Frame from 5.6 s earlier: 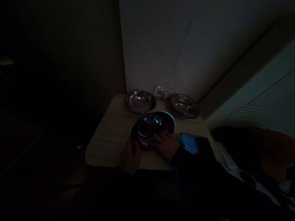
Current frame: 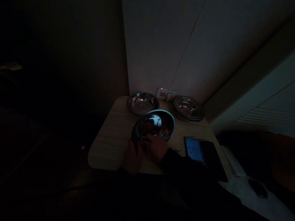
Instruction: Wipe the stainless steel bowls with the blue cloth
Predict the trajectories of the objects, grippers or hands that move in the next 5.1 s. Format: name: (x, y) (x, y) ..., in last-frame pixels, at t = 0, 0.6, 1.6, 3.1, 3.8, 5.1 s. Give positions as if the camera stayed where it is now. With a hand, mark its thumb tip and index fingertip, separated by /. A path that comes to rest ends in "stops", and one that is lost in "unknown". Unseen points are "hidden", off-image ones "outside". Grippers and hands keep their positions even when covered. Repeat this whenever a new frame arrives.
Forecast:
blue cloth: (143, 143) (155, 140) (150, 160) (165, 135) (151, 158) (169, 149)
right hand: (146, 146)/(145, 144) (155, 144)/(155, 144) (147, 147)/(145, 146) (164, 142)/(163, 143) (149, 153)/(145, 149) (171, 147)/(166, 143)

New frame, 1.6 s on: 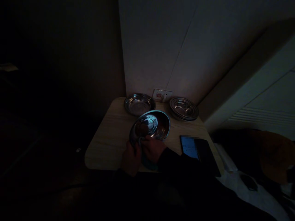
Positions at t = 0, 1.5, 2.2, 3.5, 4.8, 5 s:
blue cloth: (147, 160) (161, 134) (148, 157) (165, 148) (157, 143) (153, 154)
left hand: (137, 144)/(136, 143) (140, 144)/(139, 141) (135, 143)/(135, 144) (133, 140)/(133, 140) (136, 141)/(135, 136) (135, 141)/(133, 137)
right hand: (144, 147)/(142, 146) (160, 141)/(159, 142) (145, 152)/(142, 148) (167, 146)/(162, 142) (158, 148)/(157, 148) (153, 152)/(151, 151)

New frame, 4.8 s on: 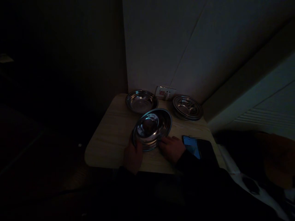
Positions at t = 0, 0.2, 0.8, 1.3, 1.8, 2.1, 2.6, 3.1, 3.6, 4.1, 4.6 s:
blue cloth: (159, 142) (154, 153) (153, 158) (158, 149) (153, 154) (154, 156) (152, 154) (152, 154) (154, 152) (145, 154) (175, 148)
right hand: (160, 147)/(159, 147) (154, 151)/(153, 151) (156, 152)/(155, 151) (155, 148)/(154, 148) (152, 149)/(152, 150) (153, 150)/(152, 151) (154, 150)/(153, 151) (153, 149)/(152, 149) (151, 149)/(150, 148) (149, 149)/(148, 148) (173, 133)/(169, 133)

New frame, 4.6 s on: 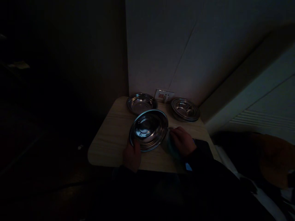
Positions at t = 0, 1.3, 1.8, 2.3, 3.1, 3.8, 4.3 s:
blue cloth: (173, 147) (181, 138) (161, 144) (156, 144) (145, 146) (153, 146) (156, 143)
left hand: (135, 141)/(136, 139) (136, 140)/(137, 139) (137, 140)/(136, 136) (140, 140)/(133, 132) (136, 139)/(136, 137) (136, 139)/(137, 139) (136, 138)/(135, 132)
right hand: (171, 133)/(167, 133) (184, 138)/(183, 132) (164, 147)/(161, 138) (157, 150)/(155, 142) (146, 150)/(145, 149) (151, 149)/(151, 148) (159, 145)/(158, 145)

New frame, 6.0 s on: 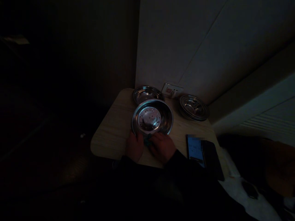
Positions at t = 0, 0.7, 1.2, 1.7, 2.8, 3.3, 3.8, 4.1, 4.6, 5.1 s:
stainless steel bowl: (152, 120) (153, 120) (154, 123) (156, 124) (156, 125) (157, 125) (158, 125) (158, 125) (160, 124) (161, 124)
blue cloth: (148, 141) (148, 141) (156, 140) (162, 131) (151, 139) (167, 133) (155, 138) (155, 137) (158, 135) (161, 131)
left hand: (140, 131)/(141, 130) (140, 132)/(140, 132) (140, 133)/(141, 132) (141, 134)/(141, 132) (144, 133)/(136, 126) (142, 135)/(136, 127) (142, 135)/(138, 128) stops
right hand: (153, 144)/(152, 142) (154, 145)/(153, 143) (157, 144)/(154, 141) (162, 140)/(159, 138) (153, 147)/(149, 141) (167, 141)/(164, 138) (159, 141)/(156, 140) (159, 140)/(156, 139) (159, 139)/(157, 139) (161, 139)/(158, 139)

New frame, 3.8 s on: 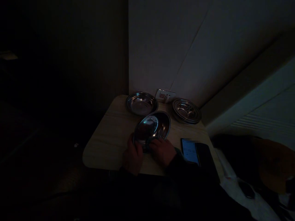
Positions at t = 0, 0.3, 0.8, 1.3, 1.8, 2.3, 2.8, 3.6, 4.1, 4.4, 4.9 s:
blue cloth: (149, 143) (150, 142) (153, 139) (155, 135) (157, 135) (147, 146) (150, 144) (145, 141) (158, 130) (145, 143) (173, 107)
right hand: (154, 146)/(151, 145) (154, 145)/(151, 144) (154, 144)/(151, 144) (156, 144)/(153, 144) (157, 144)/(154, 145) (153, 149)/(150, 147) (154, 149)/(150, 145) (151, 144)/(148, 143) (159, 140)/(156, 140) (146, 152)/(144, 147) (175, 115)/(169, 110)

